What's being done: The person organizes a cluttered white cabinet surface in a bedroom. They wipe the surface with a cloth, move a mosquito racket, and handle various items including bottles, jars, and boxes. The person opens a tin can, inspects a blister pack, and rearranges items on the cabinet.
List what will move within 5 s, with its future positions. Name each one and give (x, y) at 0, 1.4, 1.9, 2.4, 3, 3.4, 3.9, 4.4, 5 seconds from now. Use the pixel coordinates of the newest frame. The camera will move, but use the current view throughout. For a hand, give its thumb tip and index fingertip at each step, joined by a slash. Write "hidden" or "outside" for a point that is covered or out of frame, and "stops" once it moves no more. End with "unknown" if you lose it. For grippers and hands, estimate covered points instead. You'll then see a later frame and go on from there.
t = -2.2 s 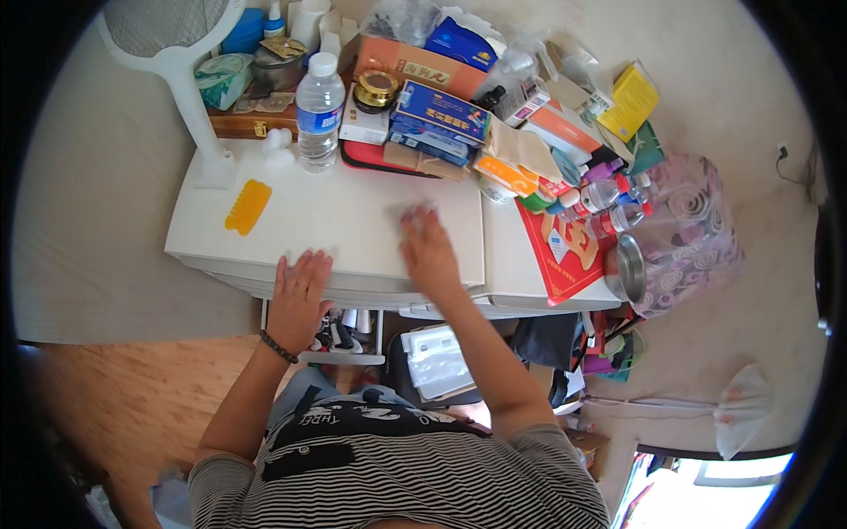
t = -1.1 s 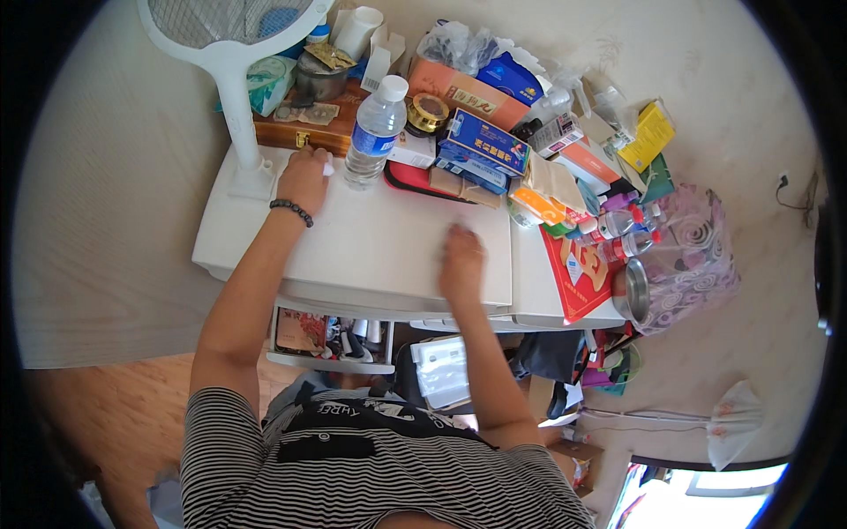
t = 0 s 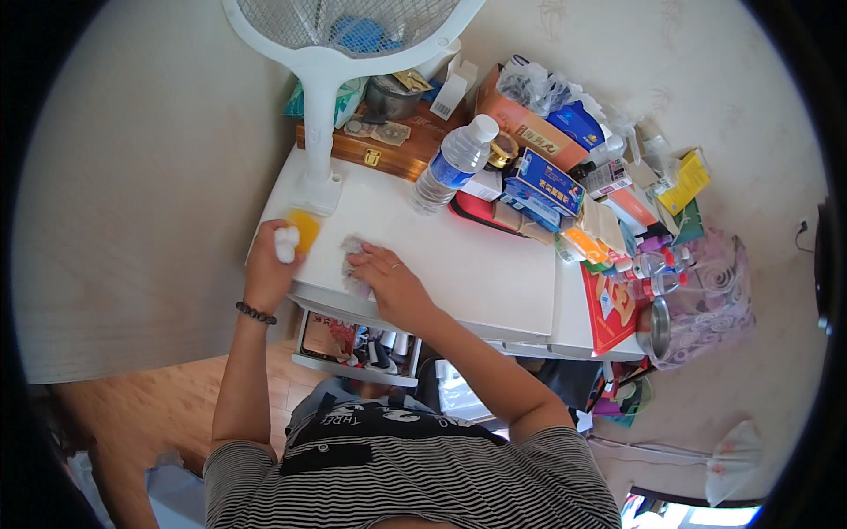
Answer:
grey and purple cleaning cloth: (355, 266) (543, 277) (483, 294) (539, 288) (547, 291) (437, 319) (579, 277) (547, 308) (500, 320)
yellow plastic comb: (302, 230) (276, 217) (388, 246) (474, 263) (484, 258) (486, 260) (516, 258) (523, 260) (487, 298)
small white figurine: (286, 243) (263, 230) (377, 250) (475, 258) (481, 249) (490, 260) (521, 262) (528, 260) (488, 239)
left hand: (299, 256)/(285, 224) (274, 236)/(262, 213) (384, 263)/(385, 230) (468, 273)/(476, 248) (473, 258)/(477, 223) (472, 267)/(485, 240) (502, 273)/(516, 237) (508, 265)/(517, 251) (466, 253)/(479, 226)
right hand: (372, 279)/(355, 267) (545, 288)/(545, 272) (492, 307)/(494, 287) (540, 289)/(546, 270) (519, 317)/(527, 297) (459, 340)/(451, 328) (565, 303)/(567, 287) (545, 318)/(547, 305) (491, 327)/(508, 292)

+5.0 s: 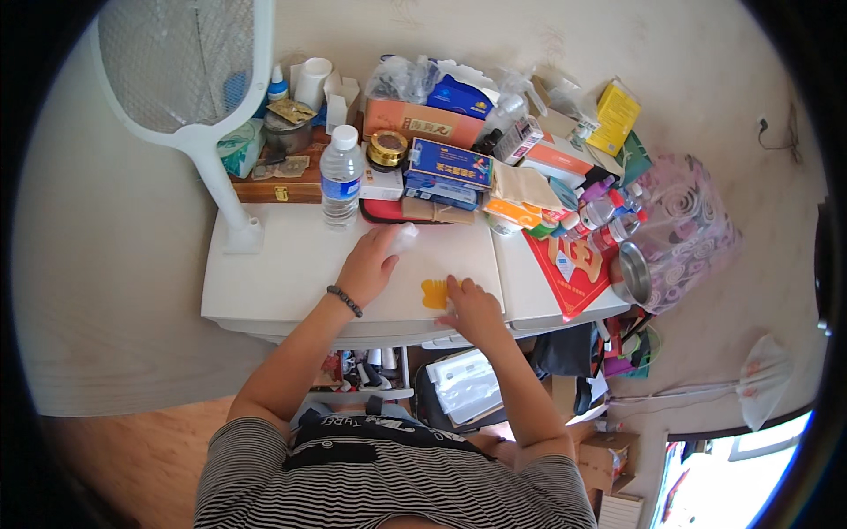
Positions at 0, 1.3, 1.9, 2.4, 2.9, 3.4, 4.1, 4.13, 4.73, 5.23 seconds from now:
grey and purple cleaning cloth: (451, 311) (248, 205) (240, 339) (262, 239) (263, 303) (244, 358) (325, 312) (326, 314) (389, 313) (209, 102)
yellow plastic comb: (435, 294) (201, 176) (209, 183) (208, 177) (216, 181) (216, 186) (226, 190) (227, 189) (222, 231) hidden
white mosquito racket: (197, 140) (199, 104) (208, 118) (209, 107) (215, 120) (214, 124) (216, 126) (217, 125) (218, 126) (257, 124)
left hand: (394, 256)/(397, 227) (222, 171)/(210, 153) (230, 177)/(221, 161) (231, 170)/(221, 156) (238, 175)/(226, 155) (240, 179)/(229, 163) (248, 179)/(234, 168) (249, 179)/(234, 168) (240, 219)/(221, 202) (247, 170)/(239, 157)
right hand: (444, 320)/(452, 282) (251, 236)/(241, 218) (269, 337)/(243, 319) (265, 254)/(259, 227) (279, 313)/(262, 298) (250, 353)/(232, 347) (350, 323)/(323, 316) (350, 324)/(323, 318) (394, 312)/(379, 299) (212, 163)/(197, 148)

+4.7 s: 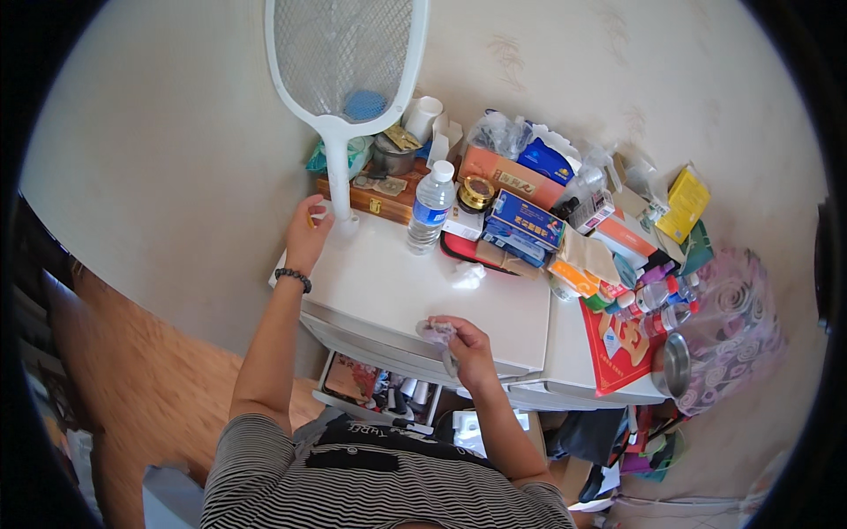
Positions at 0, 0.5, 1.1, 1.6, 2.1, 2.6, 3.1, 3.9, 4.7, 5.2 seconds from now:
grey and purple cleaning cloth: (438, 337) (336, 109) (356, 210) (358, 216) (363, 225) (391, 180) outside (311, 111) (495, 334) (383, 295)
yellow plastic comb: (312, 221) hidden hidden (344, 157) hidden hidden hidden hidden hidden (279, 296)
white mosquito racket: (333, 131) (366, 140) (377, 128) (353, 137) (351, 144) (338, 150) (343, 151) (347, 147) (336, 144) (336, 144)
left hand: (331, 216)/(318, 196) (349, 176)/(345, 164) (344, 212)/(347, 194) (364, 154)/(365, 149) (359, 162)/(360, 150) (352, 169)/(356, 159) (358, 171)/(361, 158) (365, 172)/(367, 160) (327, 184)/(325, 168) (297, 288)/(297, 275)
right hand: (442, 338)/(433, 321) (325, 159)/(316, 141) (368, 214)/(362, 200) (356, 215)/(370, 177) (364, 221)/(363, 187) (405, 137)/(403, 114) outside (302, 141)/(295, 136) (508, 321)/(507, 306) (375, 322)/(387, 287)

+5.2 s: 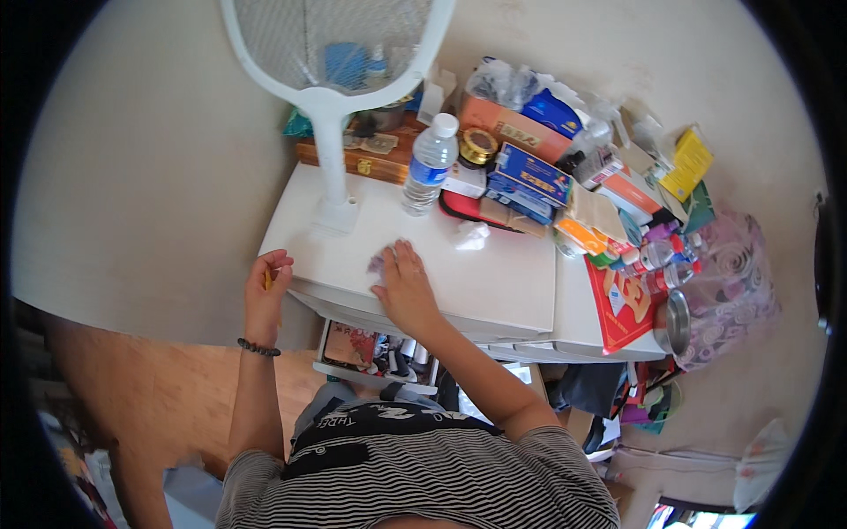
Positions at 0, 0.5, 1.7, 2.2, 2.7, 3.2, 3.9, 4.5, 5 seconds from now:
grey and purple cleaning cloth: (380, 263) (268, 193) (560, 350) (454, 345) (203, 423) (123, 438) (71, 402) (43, 381) (31, 338)
yellow plastic comb: (267, 279) (234, 326) (360, 247) (238, 356) (165, 433) (131, 476) (81, 435) (50, 409) hidden
left hand: (286, 267)/(284, 253) (240, 295)/(240, 283) (412, 281)/(419, 245) (375, 365)/(387, 355) (205, 443)/(204, 443) (126, 461)/(121, 457) (70, 422)/(72, 421) unknown
right hand: (374, 292)/(384, 254) (283, 206)/(275, 202) (559, 345)/(569, 333) (457, 334)/(448, 317) (194, 403)/(190, 405) (111, 412)/(118, 424) (63, 388)/(71, 403) (39, 371)/(43, 379) unknown

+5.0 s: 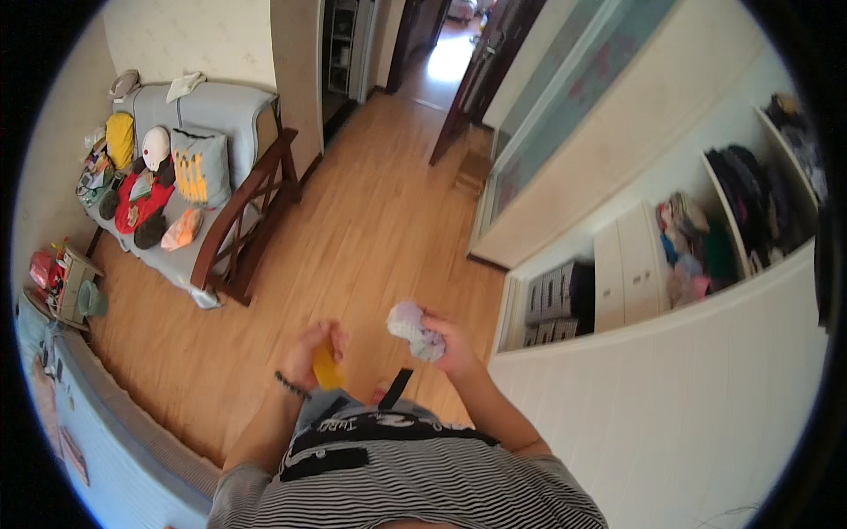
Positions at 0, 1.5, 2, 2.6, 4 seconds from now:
grey and purple cleaning cloth: (416, 331) (403, 57) (405, 35) (402, 24) (416, 47)
yellow plastic comb: (326, 366) (354, 63) (349, 25) (344, 0) hidden
left hand: (327, 329)/(338, 333) (349, 59)/(351, 58) (344, 25)/(342, 23) (340, 1)/outside (407, 70)/(405, 73)
right hand: (424, 320)/(407, 308) (410, 51)/(403, 53) (410, 30)/(404, 33) (407, 19)/(401, 24) (423, 46)/(419, 47)

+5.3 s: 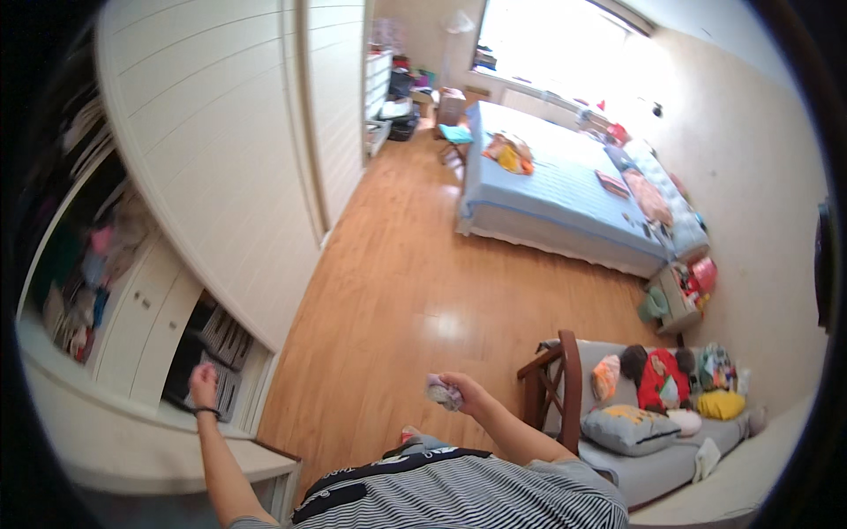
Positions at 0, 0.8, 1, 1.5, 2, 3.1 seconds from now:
grey and purple cleaning cloth: (443, 391) (342, 318) (328, 304) (340, 251) (398, 197) (393, 136)
white sliding wardrobe door: (218, 159) (200, 140) (189, 147) (208, 113) (255, 98) hidden
white sliding wardrobe door: hidden (279, 108) (279, 108) (279, 108) (279, 108) (238, 133)
left hand: (207, 371)/(207, 369) (148, 247)/(144, 250) (138, 265)/(132, 264) (186, 185)/(185, 157) (183, 186)/(184, 150) (214, 145)/(207, 151)
right hand: (438, 376)/(433, 383) (346, 304)/(340, 309) (328, 290)/(324, 294) (341, 241)/(336, 244) (401, 188)/(395, 192) (393, 131)/(390, 133)

